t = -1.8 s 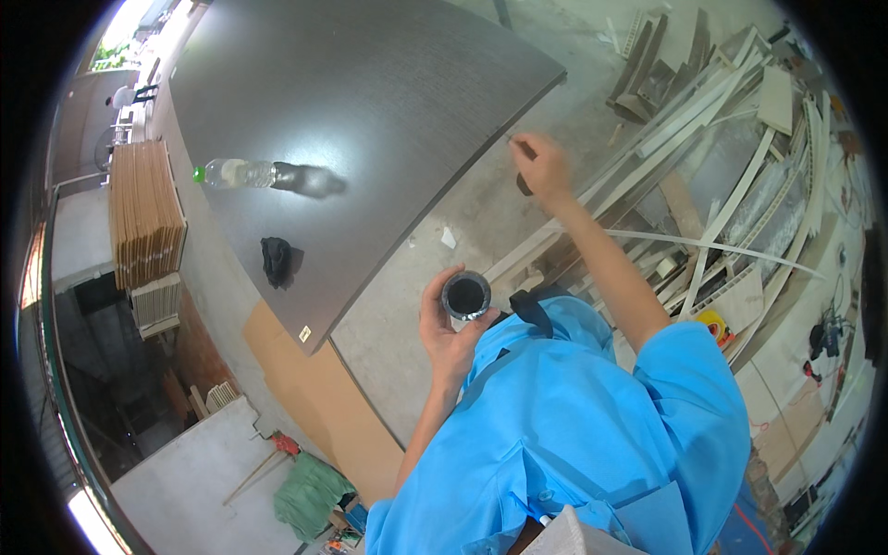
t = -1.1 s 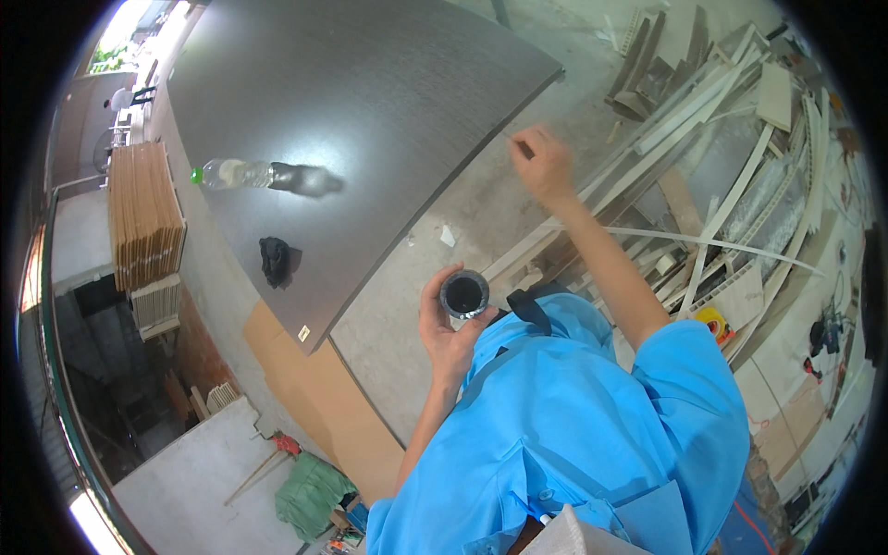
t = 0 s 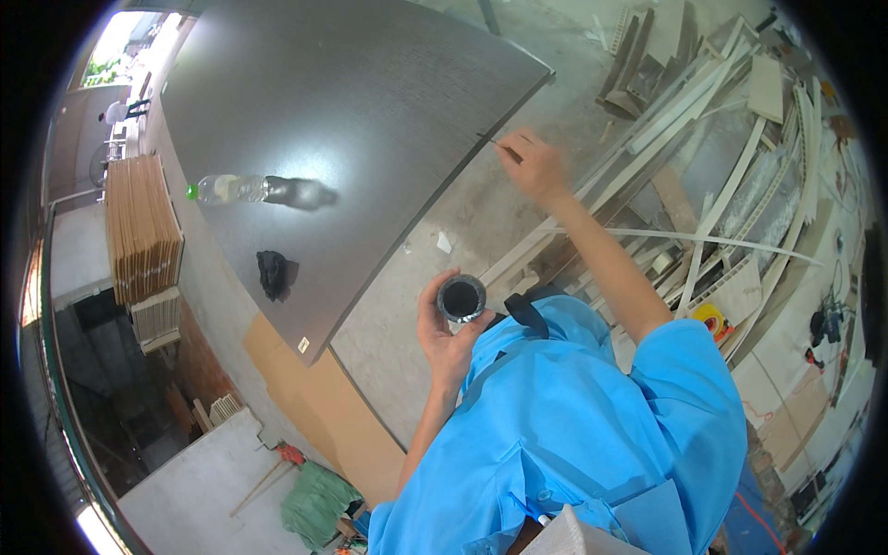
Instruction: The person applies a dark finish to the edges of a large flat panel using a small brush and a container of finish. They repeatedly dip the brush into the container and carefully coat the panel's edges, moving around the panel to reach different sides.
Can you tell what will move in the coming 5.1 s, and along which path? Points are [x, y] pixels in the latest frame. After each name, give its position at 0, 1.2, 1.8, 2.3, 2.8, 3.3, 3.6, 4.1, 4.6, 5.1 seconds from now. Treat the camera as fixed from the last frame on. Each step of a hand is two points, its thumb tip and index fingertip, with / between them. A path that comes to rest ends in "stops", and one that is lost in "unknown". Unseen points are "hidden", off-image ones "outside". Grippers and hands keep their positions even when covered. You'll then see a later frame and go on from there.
small jar of dark finish: [461, 298] [457, 284] [471, 269] [477, 275] [482, 276] [459, 283] [463, 294] stops
small thin brush: [490, 139] [542, 98] [491, 272] [491, 284] [507, 288] [503, 157] [497, 143] [515, 125] [524, 111] [541, 97]
small black cloth: [513, 157] [559, 145] hidden hidden hidden [532, 215] [514, 183] [528, 169] [537, 155] [550, 135]
left hand: [493, 313]/[451, 272] [488, 299]/[447, 259] [488, 280]/[449, 246] [491, 289]/[458, 253] [495, 289]/[465, 255] [485, 299]/[450, 265] [489, 308]/[454, 272] stops
right hand: [505, 140]/[508, 138] [544, 110]/[547, 104] [519, 276]/[513, 271] [517, 295]/[511, 288] [533, 295]/[533, 285] [512, 173]/[515, 165] [503, 157]/[506, 150] [517, 132]/[522, 130] [526, 119]/[531, 117] [542, 104]/[546, 101]

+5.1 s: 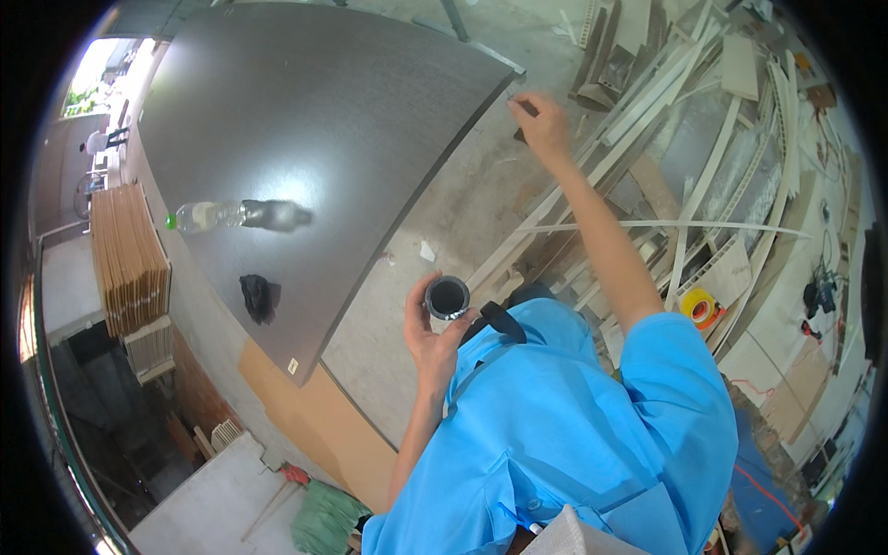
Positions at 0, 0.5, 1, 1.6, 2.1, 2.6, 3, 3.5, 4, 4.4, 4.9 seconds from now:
small jar of dark finish: [447, 298] [446, 296] [444, 296] [457, 333] [385, 425] [308, 447] [236, 398] [205, 334] [195, 305] [210, 340] [226, 359]
small thin brush: [508, 97] [511, 94] [514, 89] [546, 200] [431, 323] [309, 410] [221, 373] [198, 316] [249, 345] [222, 333] [226, 341]
small black cloth: [520, 135] [525, 130] [531, 133] [546, 235] [452, 342] [337, 427] [248, 400] [212, 347] [243, 357] [227, 358] [238, 374]
left hand: [475, 312]/[436, 276] [474, 311]/[434, 274] [473, 311]/[434, 274] [482, 349]/[442, 310] [404, 432]/[371, 414] [325, 446]/[298, 438] [248, 400]/[229, 388] [214, 341]/[202, 322] [202, 316]/[194, 294] [215, 357]/[214, 331] [227, 377]/[233, 350]
right hand: [510, 104]/[514, 101] [514, 100]/[519, 96] [519, 95]/[522, 93] [538, 196]/[540, 194] [428, 324]/[433, 316] [317, 419]/[320, 413] [227, 387]/[232, 383] [199, 329]/[205, 324] [243, 346]/[249, 343] [219, 341]/[224, 336] [222, 351]/[226, 342]

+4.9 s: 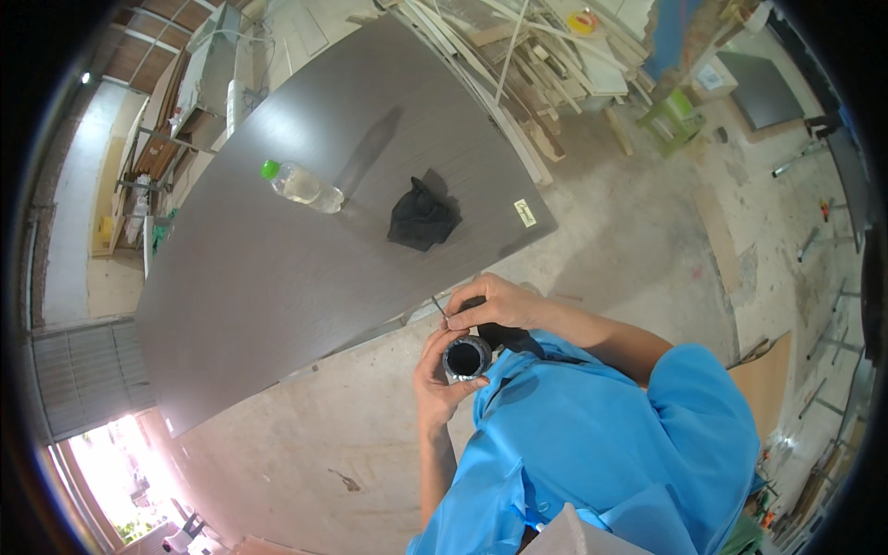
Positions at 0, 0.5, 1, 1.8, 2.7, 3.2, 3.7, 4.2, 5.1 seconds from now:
small jar of dark finish: [466, 358] [487, 328] [486, 327] [460, 295] [448, 196] [459, 276] [452, 427] [360, 466] [238, 494]
small thin brush: [440, 308] [460, 285] [454, 284] [433, 258] [423, 250] [416, 245] [418, 394] [299, 459] [229, 490]
small black cloth: [499, 333] [523, 312] [524, 229] [466, 127] [374, 33] [436, 87] [581, 309] [411, 363] [237, 470]
left hand: [494, 382]/[461, 330] [518, 351]/[479, 302] [522, 346]/[479, 301] [494, 314]/[458, 271] [489, 188]/[437, 193] [505, 290]/[451, 250] [484, 443]/[446, 401] [383, 473]/[349, 449] [242, 494]/[234, 489]
right hand: [450, 323]/[443, 323] [478, 290]/[462, 289] [523, 184]/[516, 183] [475, 120]/[486, 123] [384, 19]/[394, 25] [441, 78]/[454, 86] [581, 306]/[587, 299] [388, 356]/[410, 352] [225, 469]/[235, 471]

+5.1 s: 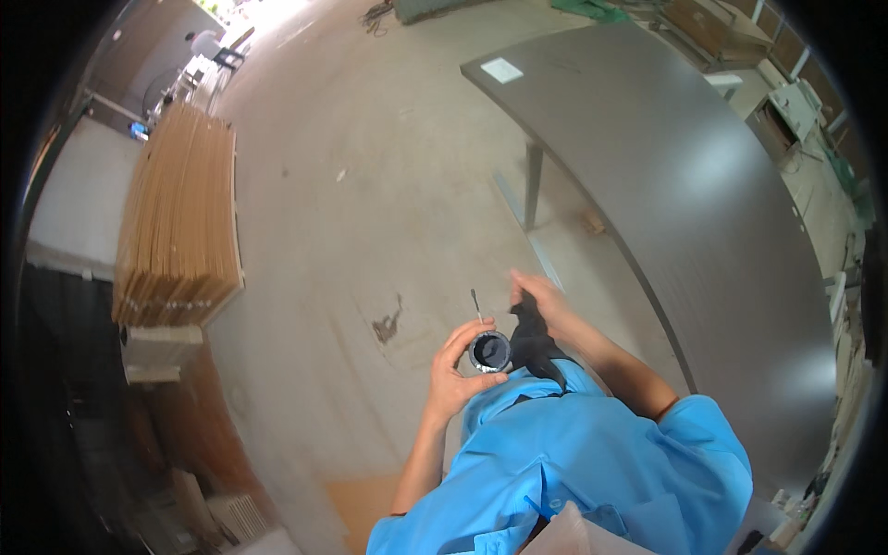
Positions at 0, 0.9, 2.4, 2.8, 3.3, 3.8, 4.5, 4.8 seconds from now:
small jar of dark finish: [490, 351] [415, 42] [491, 3] [513, 2] outside outside stops
small thin brush: [477, 305] [428, 28] [482, 62] [542, 43] [613, 32] [625, 38] stops
small black cloth: [529, 322] [436, 35] [466, 51] [521, 36] [593, 25] [608, 30] stops
left hand: [507, 379]/[491, 329] [409, 51]/[424, 38] [475, 1]/[497, 9] outside/[520, 9] outside outside unknown
right hand: [512, 273]/[512, 299] [423, 26]/[421, 31] [478, 56]/[478, 61] [535, 40]/[536, 44] [605, 27]/[605, 32] [619, 34]/[619, 38] stops

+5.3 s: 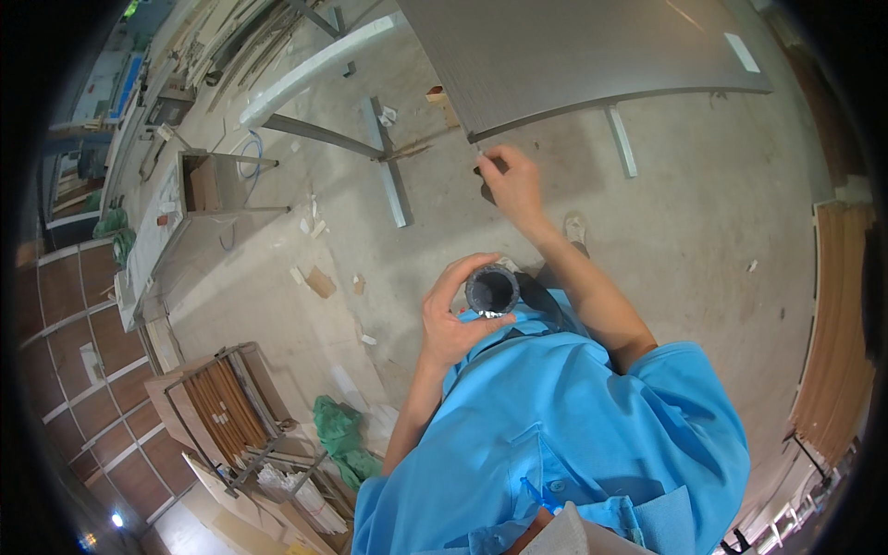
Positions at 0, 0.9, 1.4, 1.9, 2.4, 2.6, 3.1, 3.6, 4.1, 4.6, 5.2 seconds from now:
small jar of dark finish: [491, 290] [488, 289] [488, 287] [493, 284] [497, 285] [498, 285] [505, 284] [508, 282] [510, 278] [522, 276] [555, 277]
small thin brush: [479, 147] [521, 129] [498, 139] [494, 137] [528, 126] [535, 125] [512, 126] [547, 118] [591, 109] [591, 110] [578, 107]
small black cloth: [488, 189] [518, 173] [497, 179] [501, 179] [527, 167] [535, 163] [518, 168] [546, 156] [585, 147] stops
left hand: [515, 318]/[490, 259] [514, 318]/[485, 255] [512, 317]/[487, 254] [515, 314]/[494, 253] [518, 313]/[501, 252] [519, 312]/[501, 251] [526, 313]/[509, 251] [529, 312]/[510, 244] [535, 309]/[513, 241] [545, 309]/[526, 240] [570, 310]/[561, 240]
right hand: [491, 156]/[495, 154] [514, 143]/[518, 144] [497, 150]/[504, 149] [508, 145]/[513, 145] [530, 135]/[536, 135] [534, 135]/[539, 134] [526, 136]/[532, 137] [553, 125]/[554, 125] [588, 120]/[589, 120] stops

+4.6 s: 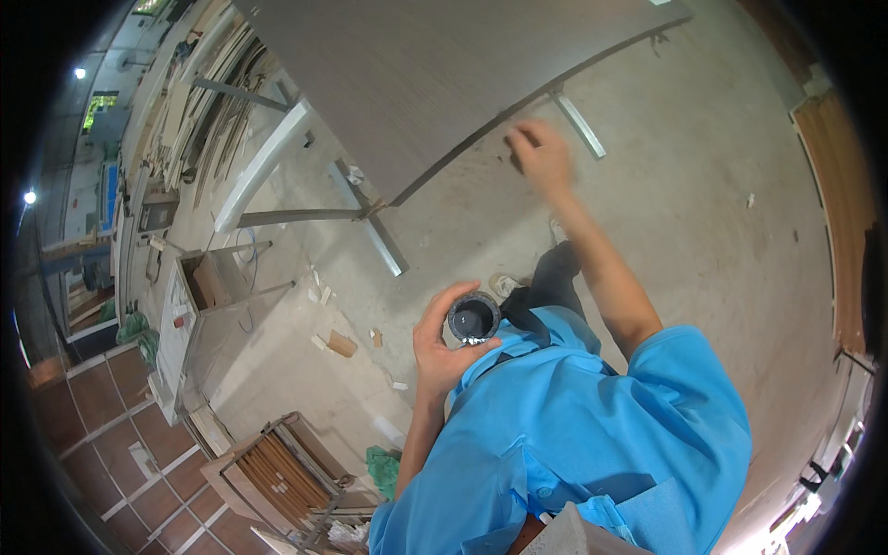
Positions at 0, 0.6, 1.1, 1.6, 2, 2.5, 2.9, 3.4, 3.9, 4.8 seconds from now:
small jar of dark finish: [473, 318] [501, 312] [526, 288] [555, 261] [578, 237] [593, 212] [602, 199] [610, 184] [602, 198] [596, 204]
small thin brush: [508, 123] [495, 126] [542, 100] [551, 93] [538, 101] [531, 104] [536, 99] [561, 90] [576, 84] [578, 82]
small black cloth: [516, 161] [510, 161] [545, 137] [559, 131] [553, 134] [552, 139] [559, 136] [576, 126] [585, 124] [585, 119]
left hand: [504, 341]/[468, 283] [526, 338]/[498, 275] [555, 321]/[524, 253] [587, 295]/[549, 225] [608, 271]/[570, 201] [624, 247]/[585, 176] [633, 232]/[593, 163] [644, 217]/[599, 151] [635, 228]/[590, 164] [625, 237]/[589, 169]
right hand: [509, 135]/[512, 130] [509, 132]/[510, 127] [539, 113]/[541, 111] [550, 109]/[553, 109] [545, 112]/[548, 111] [548, 111]/[551, 110] [554, 110]/[554, 107] [568, 100]/[570, 101] [575, 98]/[576, 100] [577, 93]/[579, 94]

